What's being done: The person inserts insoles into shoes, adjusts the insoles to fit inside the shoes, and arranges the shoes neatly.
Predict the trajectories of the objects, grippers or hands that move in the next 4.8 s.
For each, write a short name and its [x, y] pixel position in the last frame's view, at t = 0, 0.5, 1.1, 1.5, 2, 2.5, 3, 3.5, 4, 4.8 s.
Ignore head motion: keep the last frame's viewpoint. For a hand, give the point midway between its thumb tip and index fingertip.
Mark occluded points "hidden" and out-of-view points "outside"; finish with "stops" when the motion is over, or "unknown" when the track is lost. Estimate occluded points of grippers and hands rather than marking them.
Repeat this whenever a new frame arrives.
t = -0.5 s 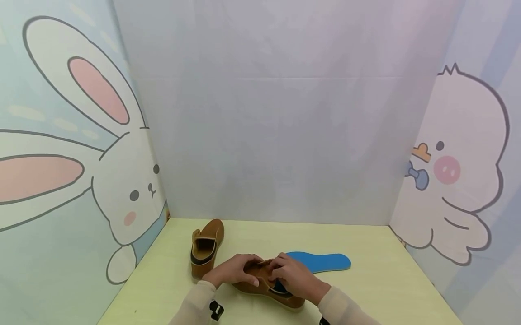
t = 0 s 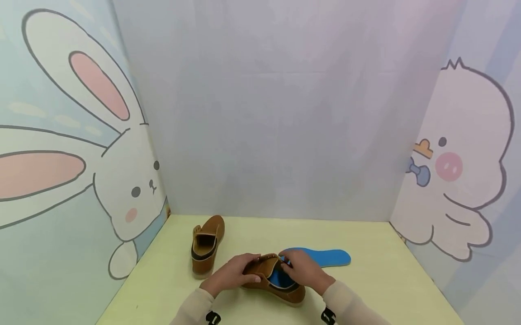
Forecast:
brown leather shoe: [270, 279] [269, 279] [263, 273] [256, 270] [251, 264] [252, 264] [247, 250] [241, 238] stops
left hand: [261, 271] [253, 277] [246, 261] [242, 258] [248, 258] [246, 261] [240, 249] [236, 236] stops
right hand: [279, 267] [284, 271] [273, 271] [266, 272] [259, 274] [272, 272] [286, 271] stops

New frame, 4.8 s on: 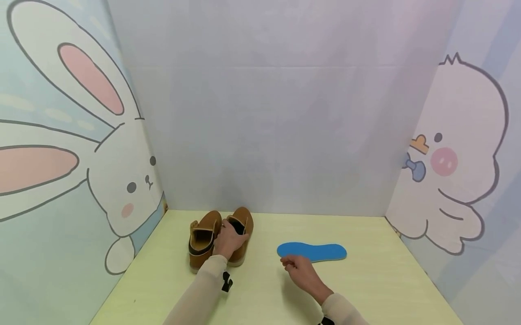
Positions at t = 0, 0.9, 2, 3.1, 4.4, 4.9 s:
brown leather shoe: [204, 239] [204, 239] [207, 236] [206, 236] [231, 194] [260, 213]
left hand: [235, 230] [233, 226] [201, 230] [198, 238] [219, 203] [252, 217]
right hand: [283, 267] [285, 269] [301, 261] [313, 264] [318, 260] [319, 262]

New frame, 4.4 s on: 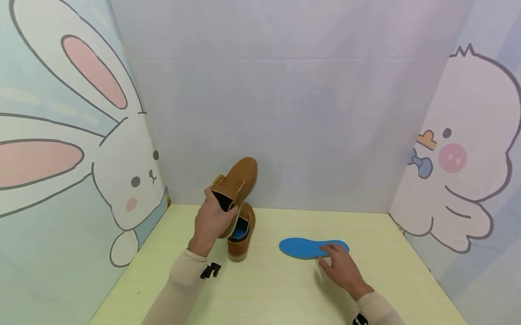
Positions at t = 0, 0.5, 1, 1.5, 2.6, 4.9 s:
brown leather shoe: [234, 190] [263, 209] [271, 228] [270, 236] [269, 236] [266, 240]
blue insole: [313, 248] [313, 248] [313, 248] [313, 248] [314, 247] [358, 255]
left hand: [222, 199] [255, 213] [264, 230] [264, 237] [267, 239] [263, 243]
right hand: [321, 257] [322, 258] [325, 260] [324, 261] [311, 257] [343, 247]

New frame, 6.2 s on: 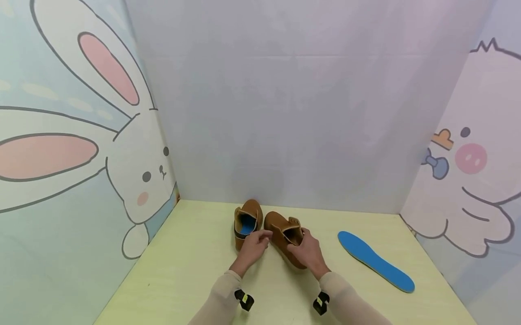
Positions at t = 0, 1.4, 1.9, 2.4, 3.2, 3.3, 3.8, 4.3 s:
brown leather shoe: [286, 238] [307, 242] stops
left hand: [271, 239] [298, 241] [294, 249] [294, 257] [298, 246] [302, 241] [306, 235] [293, 227]
right hand: [297, 241] [315, 230] [320, 231] [319, 241] [312, 244] stops

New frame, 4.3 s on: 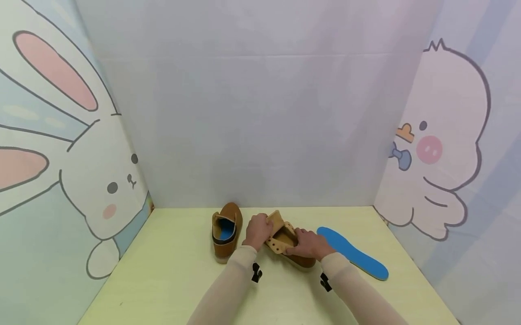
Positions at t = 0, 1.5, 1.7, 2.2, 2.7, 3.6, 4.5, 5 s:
blue insole: [353, 253] [353, 253] [353, 253] [353, 253] [353, 253] [350, 251] [346, 249] [336, 230]
left hand: [271, 227] [283, 237] stops
right hand: [291, 245] [290, 242] [290, 240] [292, 234] [293, 230] [348, 254] [345, 250] [332, 233]

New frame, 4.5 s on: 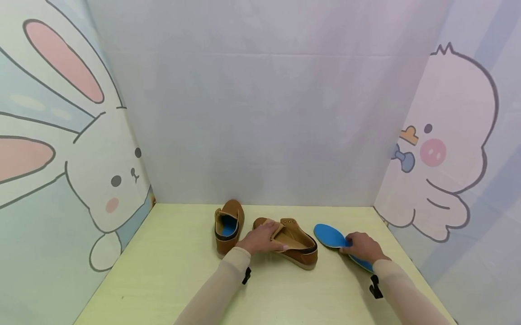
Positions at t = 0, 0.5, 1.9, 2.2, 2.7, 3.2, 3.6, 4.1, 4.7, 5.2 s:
blue insole: [348, 248] [339, 229] [311, 236] [303, 236] [295, 237] [290, 237] [287, 236] [285, 237] [309, 238] [308, 239]
right hand: [346, 249] [335, 232] [313, 242] [307, 241] [298, 242] [293, 239] [288, 239] [285, 239] [282, 240] [280, 240]

